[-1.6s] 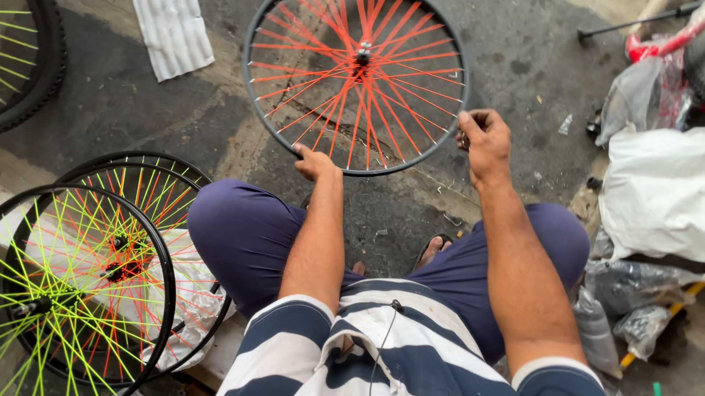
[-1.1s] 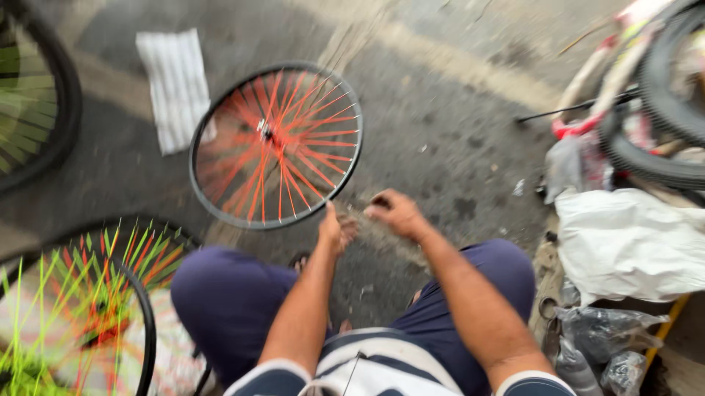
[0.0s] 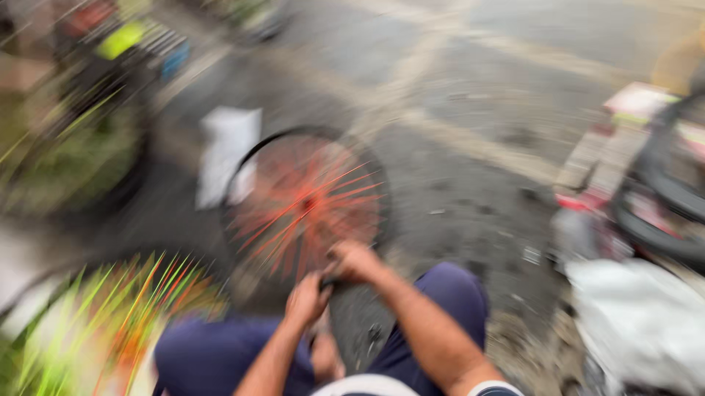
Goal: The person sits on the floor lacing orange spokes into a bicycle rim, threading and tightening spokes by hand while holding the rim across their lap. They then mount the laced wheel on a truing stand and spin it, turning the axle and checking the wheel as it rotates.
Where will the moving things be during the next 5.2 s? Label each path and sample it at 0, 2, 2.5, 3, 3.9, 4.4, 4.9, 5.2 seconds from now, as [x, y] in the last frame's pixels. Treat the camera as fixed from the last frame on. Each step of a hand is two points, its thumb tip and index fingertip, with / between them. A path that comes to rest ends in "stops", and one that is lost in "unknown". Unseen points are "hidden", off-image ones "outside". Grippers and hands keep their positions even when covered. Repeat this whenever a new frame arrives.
metal truing stand with wooden base: hidden hidden hidden hidden [368, 292] [446, 233] [450, 216] [445, 224]
right hand: [320, 269]/[318, 252] [352, 232]/[365, 220] [379, 209]/[386, 196] [363, 284]/[362, 255] [503, 308]/[438, 243] [467, 252]/[462, 237] [439, 250]/[435, 252] [426, 270]/[436, 257]

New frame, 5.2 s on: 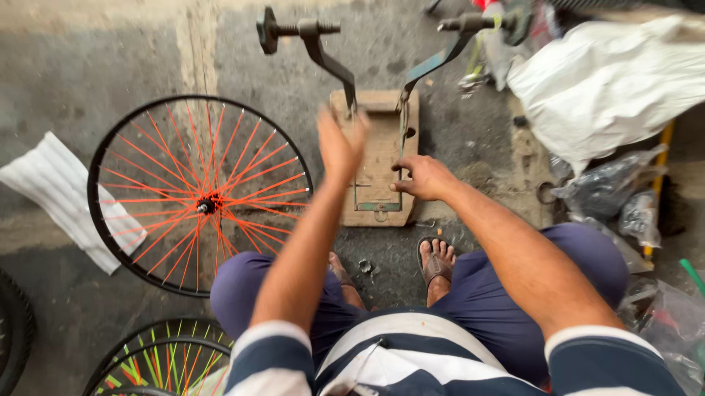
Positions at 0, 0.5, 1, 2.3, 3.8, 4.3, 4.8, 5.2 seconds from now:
metal truing stand with wooden base: [374, 126] [373, 159] [376, 196] [381, 182] [385, 200] [386, 198] [392, 200] [402, 225]
left hand: [369, 108]/[332, 92] [406, 251]/[395, 219] [413, 296]/[406, 260] [192, 230]/[200, 226] [306, 227]/[308, 209] [422, 282]/[417, 239] [436, 295]/[429, 250] [427, 303]/[425, 270]
right hand: [385, 188]/[386, 164] [412, 232]/[410, 196] [477, 222]/[478, 172] [519, 93]/[510, 70] [524, 110]/[526, 70] [520, 143]/[535, 87] outside [511, 176]/[524, 124]

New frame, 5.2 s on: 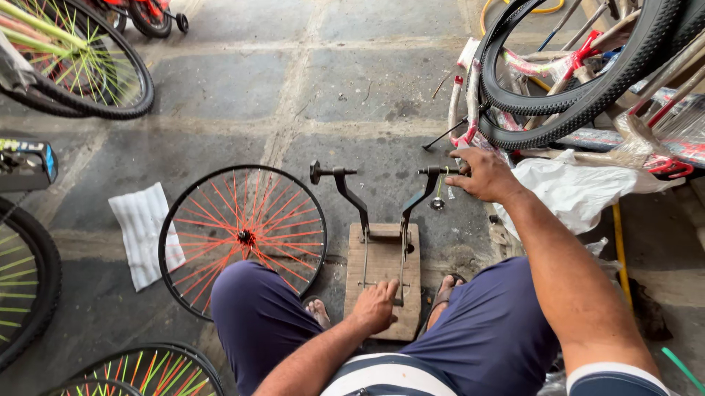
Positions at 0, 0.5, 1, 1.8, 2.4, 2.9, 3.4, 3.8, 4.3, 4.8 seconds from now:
black rim wheel with orange spokes: [245, 239] [245, 239] [245, 239] [240, 231] [242, 237] [242, 226] [225, 180] [157, 104] [402, 58] [508, 104]
metal truing stand with wooden base: [384, 251] [376, 255] [378, 247] [370, 239] stops
left hand: [398, 320]/[398, 286] [384, 309]/[386, 303] [392, 319]/[389, 291] [203, 280]/[238, 286] [222, 296]/[235, 309] [238, 242]/[256, 240] [247, 183]/[243, 178] [157, 171]/[133, 157] [339, 275]/[343, 258] [406, 314]/[419, 300]
right hand: [443, 179]/[448, 151] [456, 202]/[462, 177] [416, 211]/[420, 189] [424, 209]/[427, 190] [433, 222]/[440, 204] [426, 222]/[431, 205] [430, 215]/[435, 197] [383, 177]/[387, 166] [389, 80]/[327, 53] [487, 108]/[447, 82]

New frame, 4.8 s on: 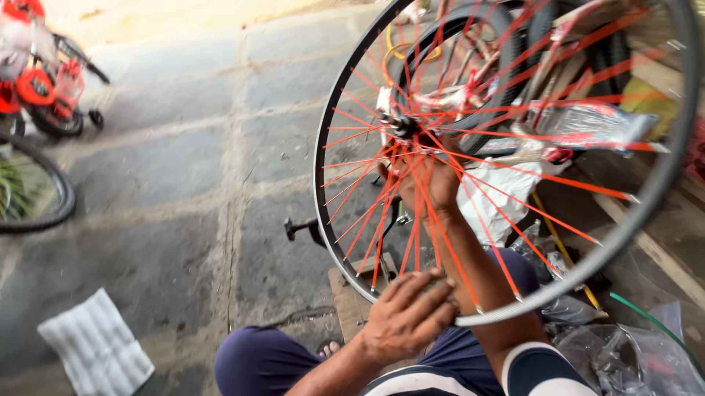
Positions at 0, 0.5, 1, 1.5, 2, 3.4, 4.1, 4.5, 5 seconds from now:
black rim wheel with orange spokes: [452, 134] [420, 169] [390, 201] [393, 207] [393, 205] [373, 218] [385, 204] stops
left hand: [446, 317]/[454, 300] [313, 241]/[301, 226] [300, 235]/[280, 221] [301, 232]/[283, 218] [255, 228]/[278, 231] [280, 217]/[271, 214] [276, 222]/[281, 223] [279, 219]/[280, 216] [285, 227]/[286, 221]
right hand: [451, 141]/[414, 128] [416, 169]/[402, 164] [370, 199]/[357, 200] [377, 208]/[365, 206] [374, 206]/[362, 206] [369, 212]/[358, 216] [369, 204]/[357, 205] stops

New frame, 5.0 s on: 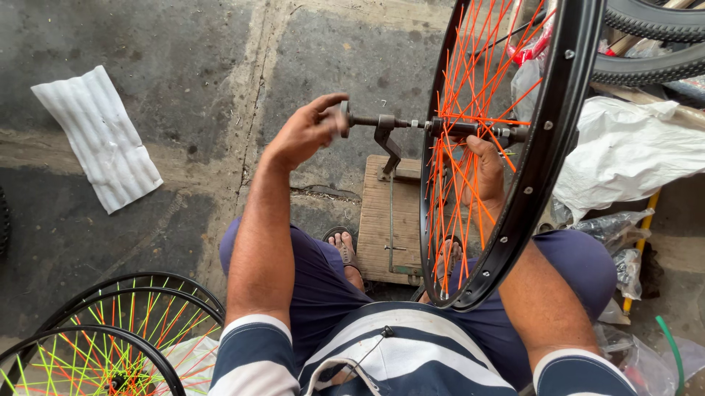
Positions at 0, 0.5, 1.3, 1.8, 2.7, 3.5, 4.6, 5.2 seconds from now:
black rim wheel with orange spokes: [490, 130] [490, 130] [471, 134] [486, 131] [465, 137] [485, 138] [471, 132] [437, 125]
left hand: [342, 117]/[344, 99] [333, 99]/[336, 94] [343, 120]/[346, 91] [332, 100]/[333, 99] [347, 122]/[343, 90] [342, 139]/[343, 96] [439, 125]/[431, 64] [440, 138]/[443, 109]
right hand: [474, 135]/[455, 128] [475, 133]/[456, 124] [464, 138]/[450, 131] [470, 139]/[450, 128] [464, 140]/[446, 138] [470, 137]/[454, 128] [459, 137]/[441, 128] [480, 162]/[487, 143]

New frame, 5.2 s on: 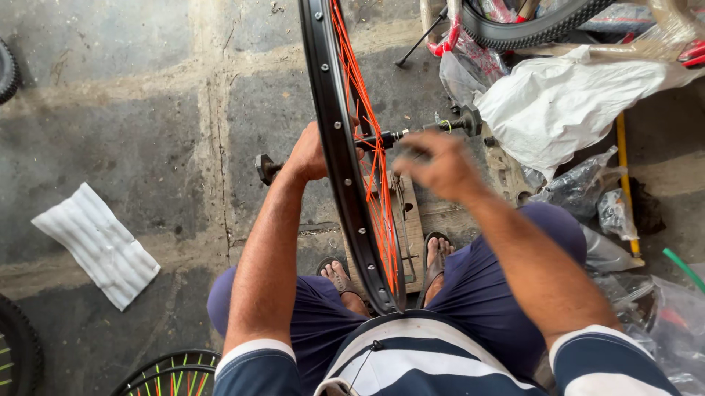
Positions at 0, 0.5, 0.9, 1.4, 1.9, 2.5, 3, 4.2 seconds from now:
black rim wheel with orange spokes: [355, 143] [354, 142] [356, 140] [366, 140] [371, 141] [374, 140] stops
metal truing stand with wooden base: [391, 204] [391, 204] [391, 204] [391, 204] [391, 204] [391, 204] [391, 204] [368, 210]
left hand: [359, 154]/[354, 128] [363, 156]/[352, 130] [363, 153]/[359, 128] [362, 148]/[361, 118] [363, 152]/[362, 120] [359, 153]/[359, 126] [341, 140]/[329, 103] [295, 126]/[284, 130]
right hand: [400, 164]/[407, 143] [483, 93]/[471, 90] [481, 103]/[470, 93] [486, 101]/[474, 90] [478, 100]/[470, 116] [480, 97]/[471, 104] [452, 100]/[464, 91] [419, 101]/[441, 95]

